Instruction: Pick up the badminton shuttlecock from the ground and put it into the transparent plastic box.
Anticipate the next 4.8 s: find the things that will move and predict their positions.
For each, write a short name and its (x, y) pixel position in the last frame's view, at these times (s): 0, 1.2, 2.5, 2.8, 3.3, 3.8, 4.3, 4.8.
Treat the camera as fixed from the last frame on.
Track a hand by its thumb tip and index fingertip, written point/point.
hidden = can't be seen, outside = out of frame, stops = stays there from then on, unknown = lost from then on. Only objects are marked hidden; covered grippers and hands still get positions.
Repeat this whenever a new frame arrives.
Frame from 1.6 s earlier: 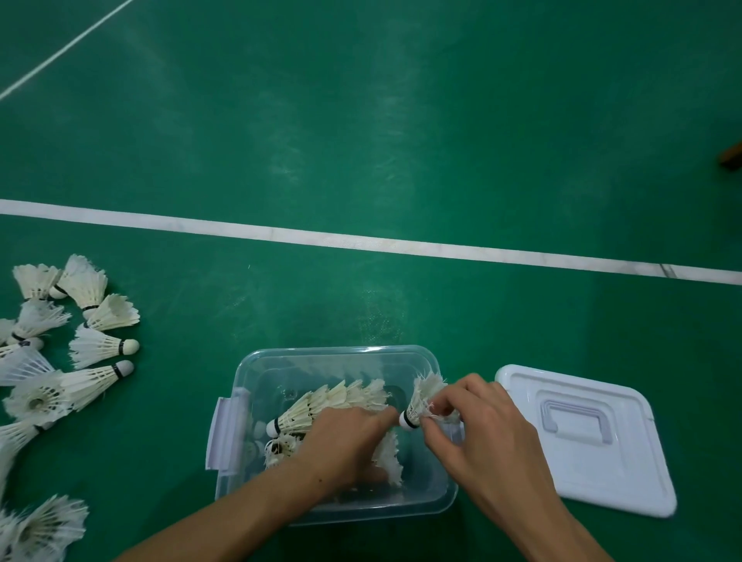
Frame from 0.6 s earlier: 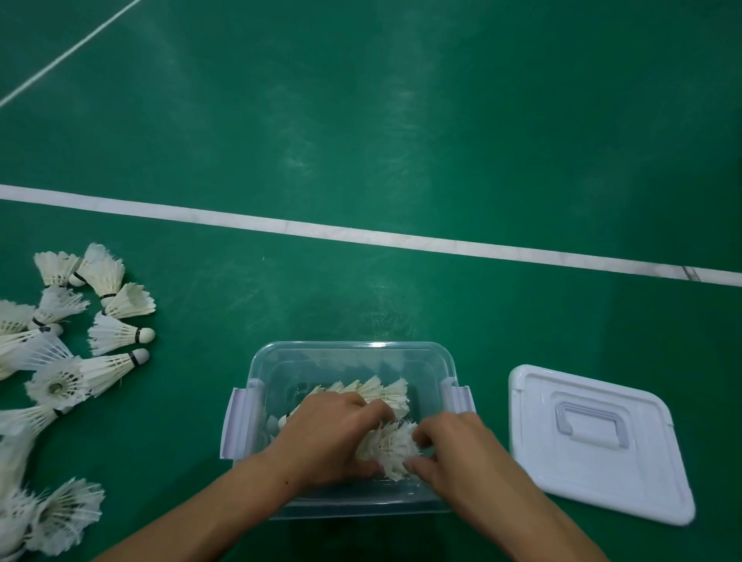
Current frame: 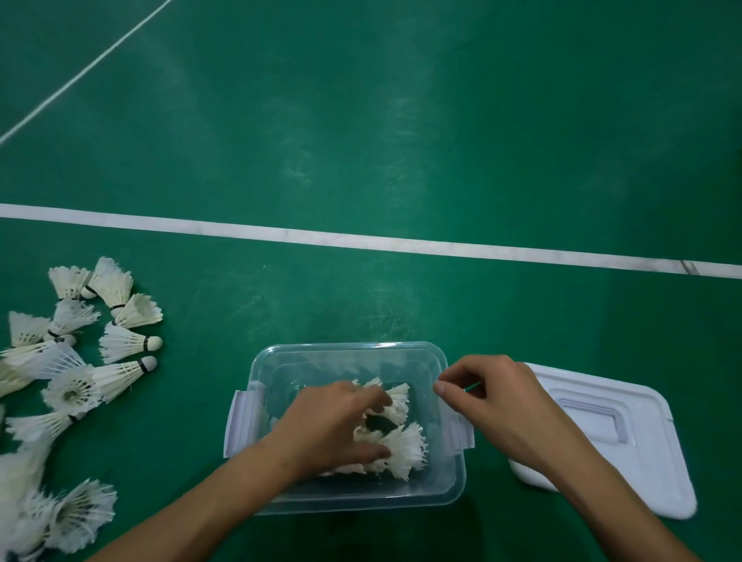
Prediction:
ragged white shuttlecock: (81, 516) (81, 516) (55, 483) (139, 405) (327, 351) (372, 362) (365, 374) (370, 382)
cream feather shuttlecock: hidden outside outside (32, 508) (266, 376) (300, 419) (316, 421) (330, 406)
left hand: (395, 447)/(394, 402) outside outside (34, 497)/(35, 486) (260, 355)/(245, 360) (295, 395)/(283, 395) (271, 438)/(284, 424) (343, 419)/(326, 385)
right hand: (435, 382)/(440, 387) (23, 487)/(38, 461) (50, 483)/(59, 477) (133, 415)/(141, 408) (336, 375)/(344, 372) (390, 382)/(393, 378) (384, 391)/(388, 387) (387, 396)/(391, 393)

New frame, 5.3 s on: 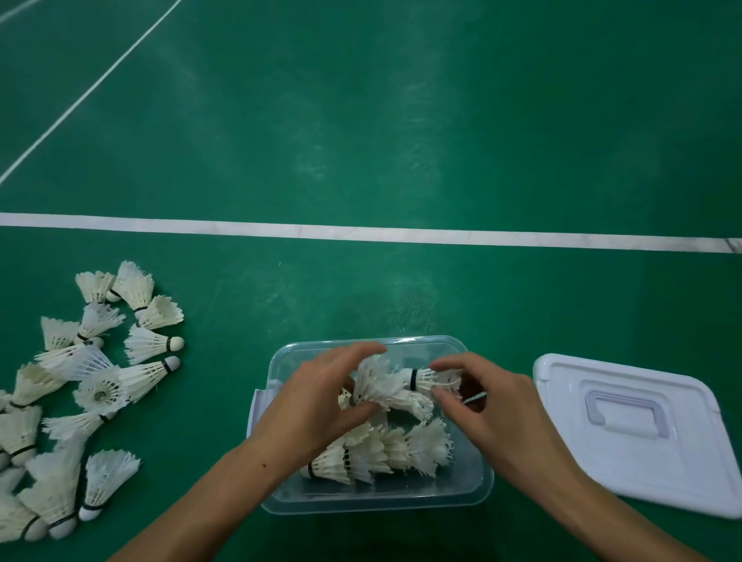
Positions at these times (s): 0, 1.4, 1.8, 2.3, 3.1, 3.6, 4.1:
ragged white shuttlecock: (431, 380) (453, 361) (444, 364) (403, 377) (396, 377) (422, 392) (422, 392)
cream feather shuttlecock: (373, 380) (420, 401) (403, 396) hidden hidden hidden hidden
left hand: (383, 411)/(389, 348) (417, 398)/(424, 391) (396, 412)/(396, 386) (381, 409)/(383, 365) (398, 400)/(388, 366) (415, 409)/(411, 360) (377, 360)/(358, 334)
right hand: (434, 394)/(431, 370) (466, 371)/(469, 352) (455, 376)/(457, 352) (418, 380)/(406, 360) (403, 383)/(393, 338) (426, 371)/(427, 333) (418, 345)/(422, 318)

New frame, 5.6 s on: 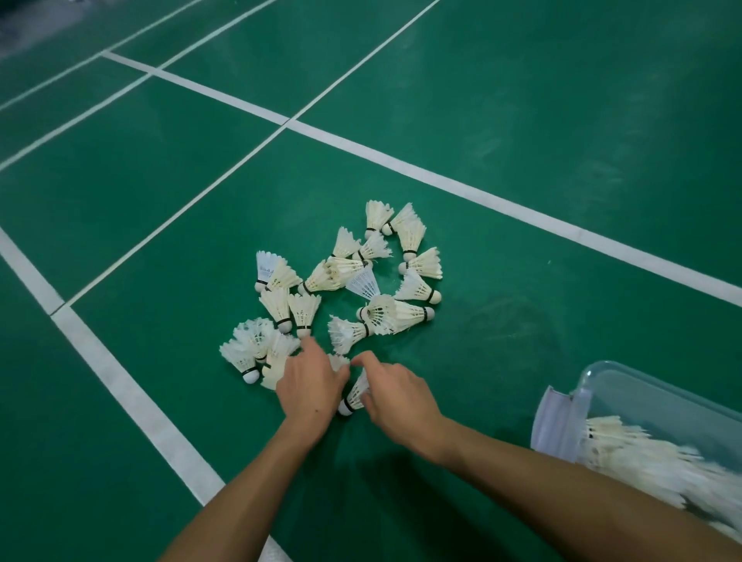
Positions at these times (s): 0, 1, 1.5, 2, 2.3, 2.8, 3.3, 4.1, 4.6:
white feather shuttlecock: (355, 395) outside (710, 488) (741, 494) outside outside (720, 505) hidden hidden
nested cream shuttlecocks: (334, 369) (656, 421) (728, 486) (713, 486) (705, 489) (730, 515) (707, 501) outside outside
left hand: (348, 359)/(313, 353) (664, 463)/(662, 381) (729, 538)/outside (711, 534)/outside (714, 534)/outside (722, 519)/outside (707, 495)/outside outside outside
right hand: (372, 389)/(360, 361) outside (712, 507)/(723, 463) outside outside outside outside outside outside

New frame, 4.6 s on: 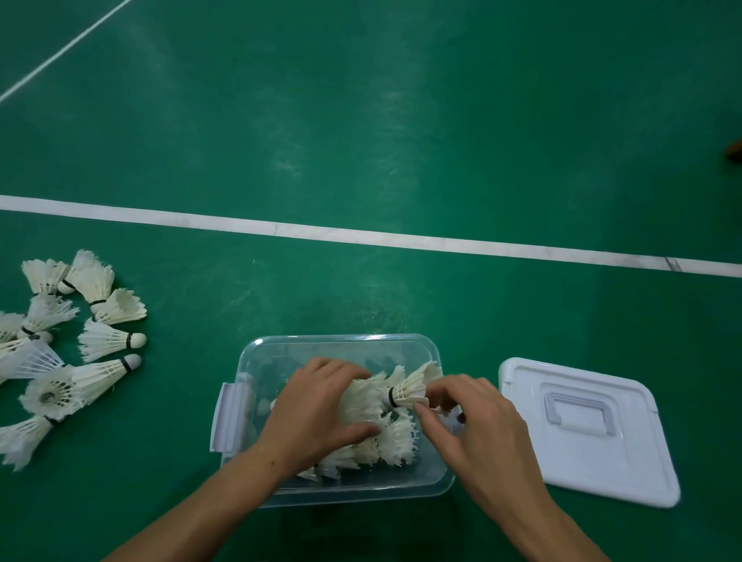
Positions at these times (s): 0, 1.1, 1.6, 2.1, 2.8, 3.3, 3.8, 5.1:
nested cream shuttlecocks: (365, 399) (362, 394) (370, 399) (317, 420) hidden hidden hidden hidden
cream black-banded shuttlecock: (106, 374) (106, 374) (106, 374) (106, 374) (106, 374) (94, 376) (134, 386) (285, 462)
worn white shuttlecock: (51, 395) (51, 395) (51, 395) (51, 395) (51, 395) (58, 396) (22, 405) (216, 419)
white black-banded shuttlecock: (22, 440) (22, 440) (22, 440) (22, 440) (22, 440) (48, 417) (14, 432) (190, 433)
left hand: (386, 428)/(374, 371) (370, 411)/(363, 370) (387, 426)/(375, 367) (226, 370)/(211, 346) (33, 448)/outside (63, 414)/(41, 385) (50, 431)/(17, 396) (215, 446)/(219, 391)
right hand: (415, 412)/(425, 410) (384, 408)/(385, 404) (419, 372)/(421, 355) (257, 360)/(269, 334) (75, 392)/(68, 375) (113, 370)/(85, 358) (134, 404)/(103, 368) (306, 479)/(306, 484)

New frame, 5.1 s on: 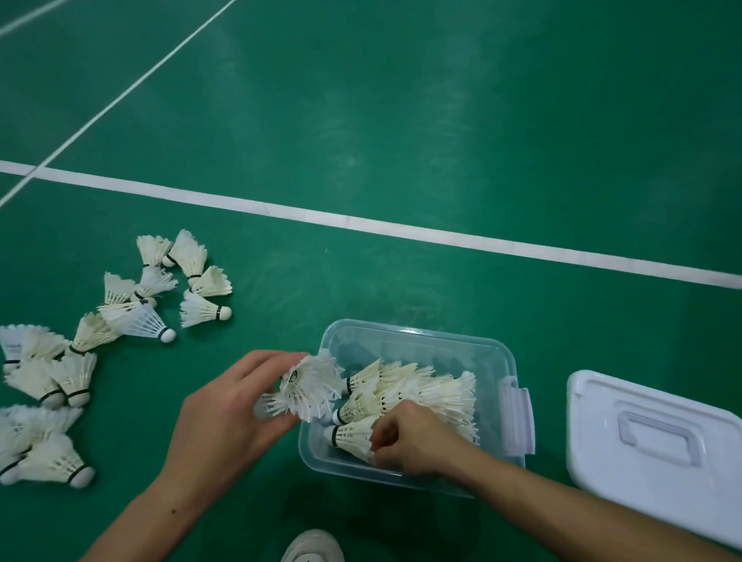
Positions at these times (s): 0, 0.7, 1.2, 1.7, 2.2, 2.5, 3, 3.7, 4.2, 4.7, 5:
worn white shuttlecock: (313, 386) (371, 368) (400, 378) (385, 438) (378, 443) (381, 441) (381, 441) hidden hidden hidden hidden
white black-banded shuttlecock: (284, 396) (337, 373) (328, 392) (309, 389) (341, 367) (401, 365) (425, 426) (392, 446) (395, 447) (395, 447) hidden
left hand: (310, 410)/(314, 362) (350, 400)/(364, 357) (358, 412)/(343, 350) (341, 396)/(329, 381) (359, 378)/(357, 357) (378, 369)/(370, 350) (356, 464)/(364, 412) (371, 466)/(366, 426) (405, 436)/(381, 390) (241, 386)/(224, 356) (94, 444)/(74, 423)
right hand: (374, 457)/(377, 461) (372, 387)/(379, 375) (421, 397)/(420, 399) (389, 447)/(385, 445) (390, 445)/(389, 436) (417, 398)/(404, 390) (439, 423)/(444, 429) (403, 457)/(403, 450) (419, 419)/(421, 416) (266, 376)/(275, 347) (159, 396)/(174, 367)

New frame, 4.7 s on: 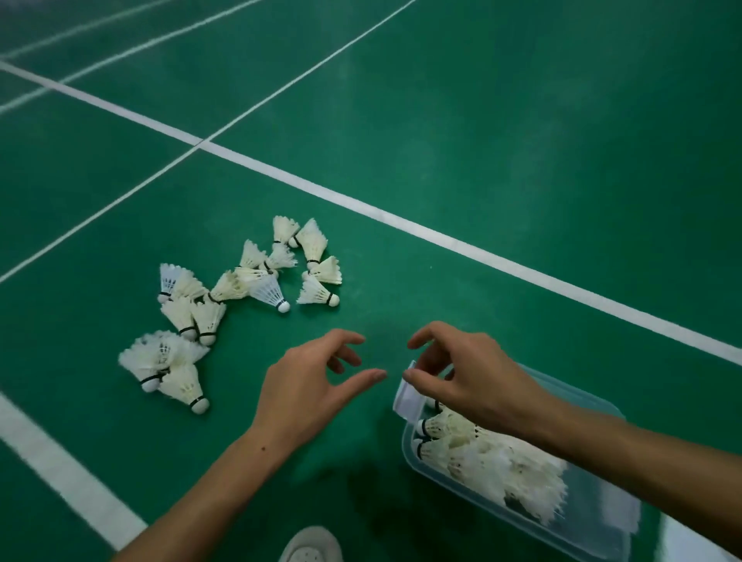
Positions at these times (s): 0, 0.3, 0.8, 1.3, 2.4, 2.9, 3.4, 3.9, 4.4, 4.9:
bunch of frayed white shuttlecocks: (141, 365) (141, 365) (141, 365) (141, 379) (451, 399) (477, 401) (501, 409) (527, 421) (590, 489) (532, 481)
cream feather shuttlecock: (183, 387) (183, 387) (183, 387) (187, 391) (565, 452) (525, 484) (516, 477) stops
left hand: (386, 373)/(364, 342) (248, 384)/(230, 362) (148, 377)/(139, 358) (149, 370)/(145, 366) (439, 432)/(461, 419) (463, 432)/(490, 417) (496, 431)/(488, 425) (521, 437)/(545, 398) (519, 449)/(532, 402) (513, 447)/(527, 404)
right hand: (403, 371)/(409, 347) (300, 360)/(311, 339) (185, 379)/(175, 359) (180, 388)/(181, 366) (593, 461)/(592, 438) (544, 499)/(541, 468) (539, 490)/(537, 448) (559, 441)/(549, 422) (592, 516)/(593, 478) (539, 499)/(540, 462)

